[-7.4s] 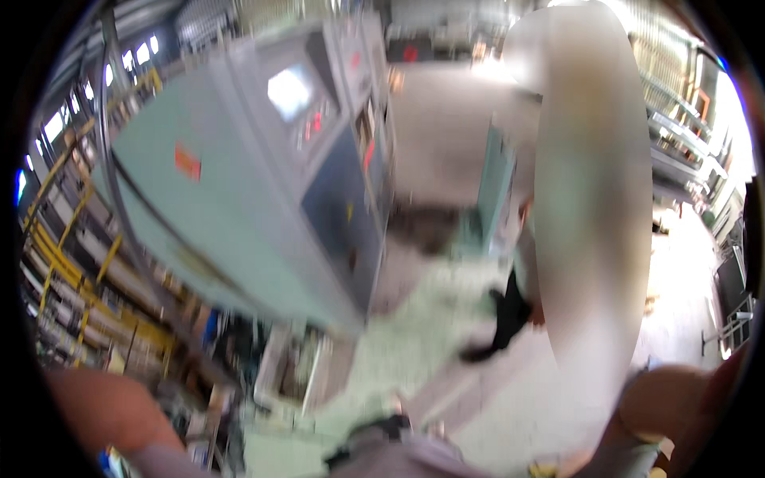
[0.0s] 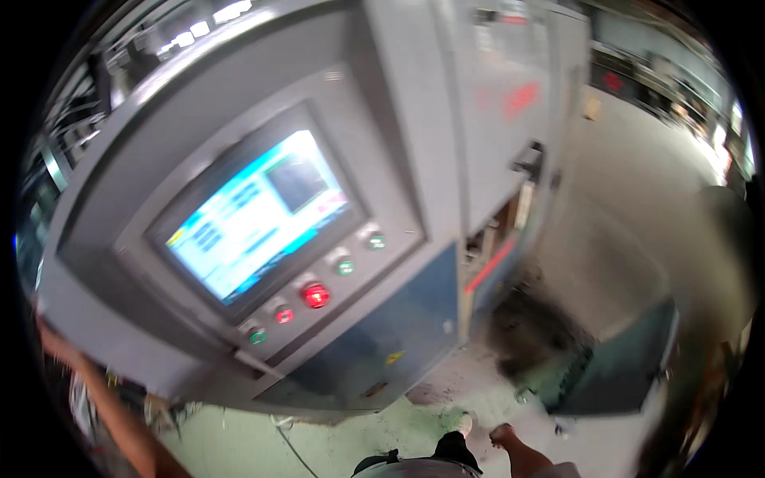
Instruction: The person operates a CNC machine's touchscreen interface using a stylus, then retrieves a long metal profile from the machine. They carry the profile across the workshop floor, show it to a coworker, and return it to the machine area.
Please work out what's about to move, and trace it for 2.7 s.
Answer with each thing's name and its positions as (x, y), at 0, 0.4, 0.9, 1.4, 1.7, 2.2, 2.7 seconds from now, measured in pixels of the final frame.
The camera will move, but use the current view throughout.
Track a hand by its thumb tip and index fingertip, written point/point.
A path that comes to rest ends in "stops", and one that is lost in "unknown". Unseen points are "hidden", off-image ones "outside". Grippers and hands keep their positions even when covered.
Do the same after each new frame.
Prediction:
left hand: (54, 315)/(43, 303) (52, 305)/(39, 291) (87, 403)/(80, 389) outside outside outside outside
right hand: (490, 442)/(492, 445) (487, 430)/(491, 434) (502, 417)/(507, 418) (485, 386)/(490, 382) (451, 413)/(455, 407) (391, 471)/(397, 465) (384, 458)/(390, 456)

